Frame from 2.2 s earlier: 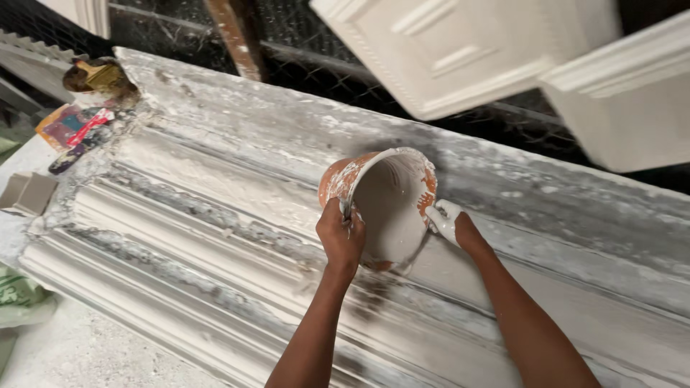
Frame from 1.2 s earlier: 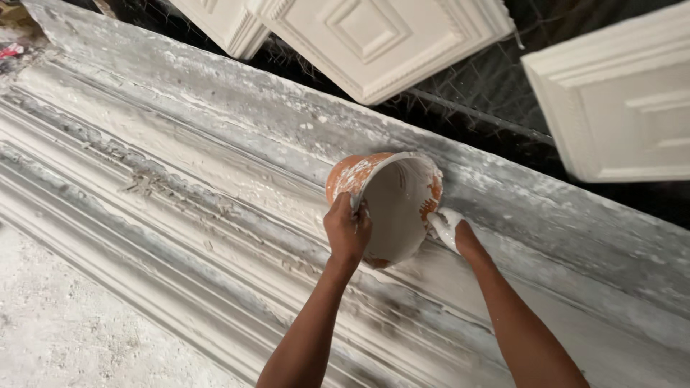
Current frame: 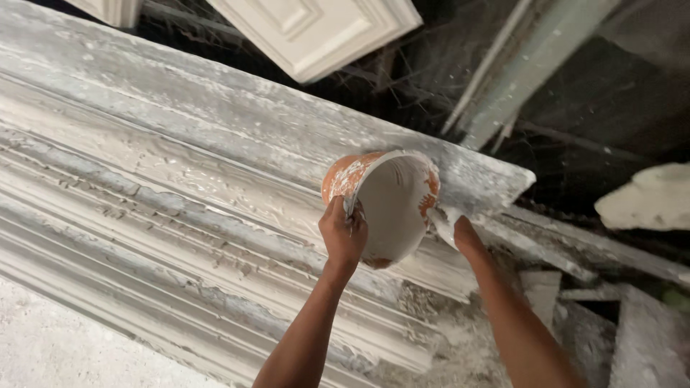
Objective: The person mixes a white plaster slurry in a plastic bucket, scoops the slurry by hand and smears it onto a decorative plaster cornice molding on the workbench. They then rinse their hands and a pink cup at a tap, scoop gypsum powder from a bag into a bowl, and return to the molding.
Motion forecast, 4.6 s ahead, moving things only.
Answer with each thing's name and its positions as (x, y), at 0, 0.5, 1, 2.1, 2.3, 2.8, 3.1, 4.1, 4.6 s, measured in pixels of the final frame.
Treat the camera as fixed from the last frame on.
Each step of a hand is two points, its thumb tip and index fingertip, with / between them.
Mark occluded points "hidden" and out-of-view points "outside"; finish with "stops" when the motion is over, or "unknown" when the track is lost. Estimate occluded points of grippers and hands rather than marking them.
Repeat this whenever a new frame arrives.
orange plastic bucket: (382, 208) (426, 230) (399, 216) (113, 101) (66, 88) outside outside outside outside
left hand: (355, 209)/(350, 210) (410, 239)/(405, 234) (380, 221)/(375, 218) (63, 96)/(51, 96) (15, 84)/(2, 83) outside outside outside outside
right hand: (426, 208)/(427, 208) (467, 228)/(470, 230) (439, 210)/(439, 208) (178, 103)/(195, 108) (135, 91)/(147, 103) (41, 50)/(57, 58) (4, 38)/(22, 48) outside outside

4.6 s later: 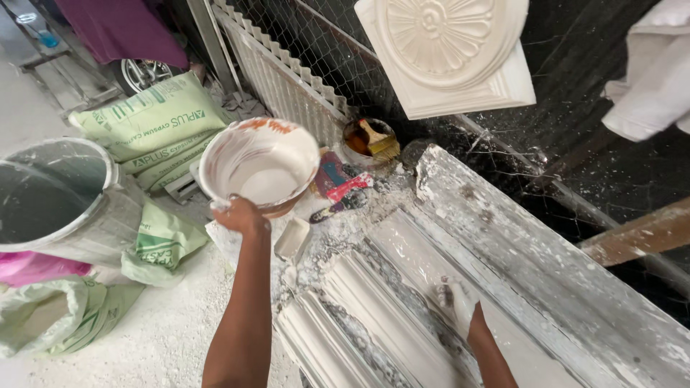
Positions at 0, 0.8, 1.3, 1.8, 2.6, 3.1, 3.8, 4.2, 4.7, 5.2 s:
orange plastic bucket: (260, 166) (243, 189) stops
red plastic scraper: (348, 189) (348, 189) (354, 183) (393, 236) (348, 284) (359, 237) (376, 232) (392, 236) (403, 246) (439, 284)
left hand: (228, 190)/(210, 191) (345, 209)/(340, 199) (342, 196)/(345, 199) (377, 249)/(375, 243) (352, 315)/(350, 298) (362, 267)/(363, 264) (370, 266)/(367, 257) (381, 274)/(378, 260) (391, 289)/(386, 278) (422, 322)/(419, 313)
right hand: (447, 275)/(438, 276) (428, 281)/(424, 276) (434, 290)/(433, 288) (412, 250)/(416, 241) (453, 337)/(452, 325) (432, 298)/(437, 280) (393, 244)/(397, 233) (397, 249)/(407, 217) (398, 266)/(423, 228) (453, 320)/(463, 300)

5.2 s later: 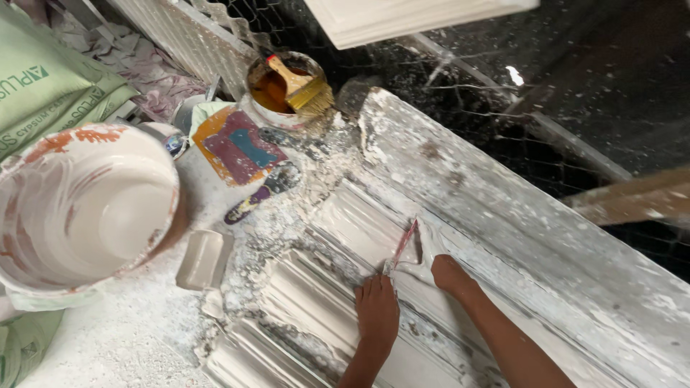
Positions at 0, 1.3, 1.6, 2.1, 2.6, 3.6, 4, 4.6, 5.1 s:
red plastic scraper: (404, 245) outside outside outside outside outside outside outside outside
left hand: (391, 291)/(386, 281) outside outside outside outside outside outside outside outside
right hand: (423, 274)/(432, 249) outside outside outside outside outside outside outside outside

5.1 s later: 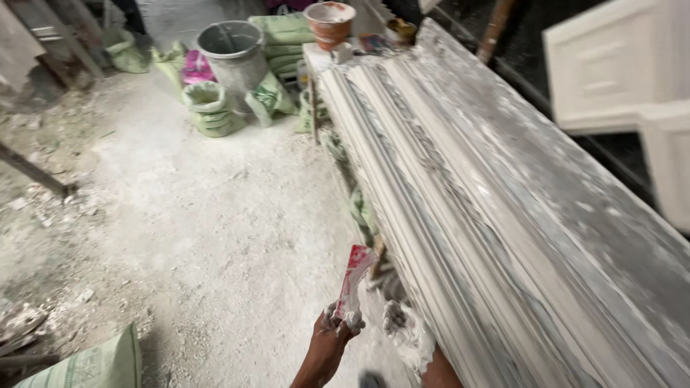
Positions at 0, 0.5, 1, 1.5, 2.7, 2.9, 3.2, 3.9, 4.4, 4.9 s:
orange plastic bucket: (330, 24) (330, 24) (330, 24) (330, 24) (335, 33) (328, 39) (330, 35) stops
red plastic scraper: (353, 280) (273, 194) (276, 126) (298, 101) (310, 55) stops
left hand: (350, 317)/(349, 301) (282, 220)/(278, 218) (276, 147)/(279, 146) (298, 117)/(300, 114) (318, 40)/(314, 44) (311, 36)/(313, 35) (315, 38)/(318, 36) stops
right hand: (399, 302)/(390, 303) (334, 197)/(327, 199) (316, 153)/(312, 157) (322, 124)/(319, 127) (358, 57)/(360, 65) (342, 61)/(345, 73) (331, 45)/(336, 55) (332, 55)/(336, 49) (333, 68)/(335, 72) (329, 76)/(329, 80)

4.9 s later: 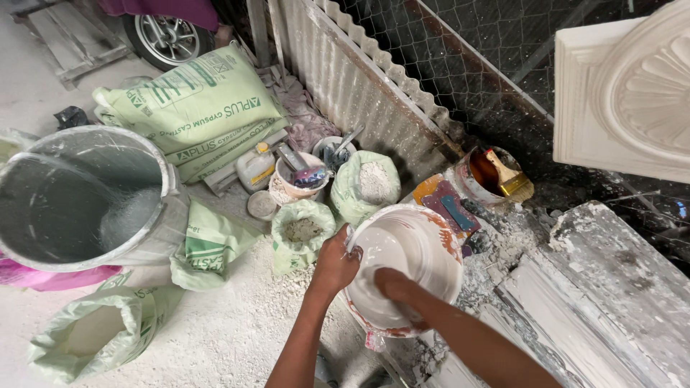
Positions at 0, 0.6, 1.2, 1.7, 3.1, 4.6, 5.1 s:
orange plastic bucket: (403, 269) (396, 263) (401, 267) (409, 267) (391, 251) stops
left hand: (358, 249)/(351, 223) (346, 250)/(334, 223) (353, 259)/(348, 231) (360, 258)/(358, 238) (338, 245)/(337, 230) (340, 253)/(342, 237) (342, 244)/(339, 229)
right hand: (371, 282)/(369, 282) (384, 260)/(384, 263) (391, 248)/(392, 245) (362, 287)/(356, 290) (411, 276)/(413, 270) (362, 266)/(362, 264) (387, 219)/(386, 214)

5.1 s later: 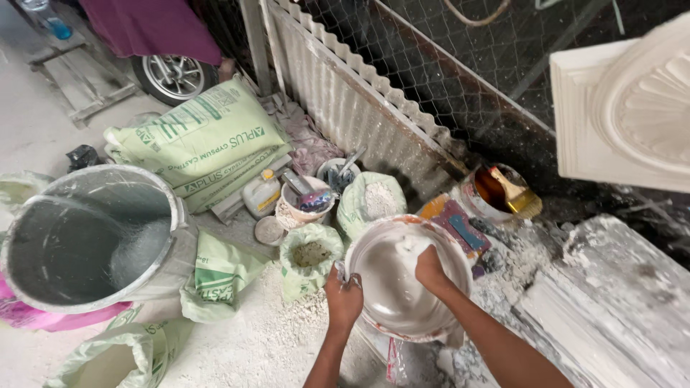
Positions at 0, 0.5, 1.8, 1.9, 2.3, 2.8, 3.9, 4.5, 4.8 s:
orange plastic bucket: (409, 277) (405, 276) (547, 261) (561, 265) (577, 271) (534, 262) (528, 259) (566, 280) (596, 305)
left hand: (354, 273)/(350, 258) (356, 269)/(347, 263) (507, 231)/(507, 222) (522, 239)/(525, 225) (538, 255)/(540, 230) (541, 258)/(546, 249) (532, 263)/(535, 256) (576, 293)/(579, 287) (613, 321)/(615, 316)
right hand: (397, 246)/(396, 240) (452, 247)/(453, 239) (593, 334)/(573, 332) (598, 335)/(579, 335) (585, 280)/(578, 271) (553, 272)/(550, 274) (549, 274)/(546, 277) (584, 299)/(577, 299) (610, 323)/(601, 327)

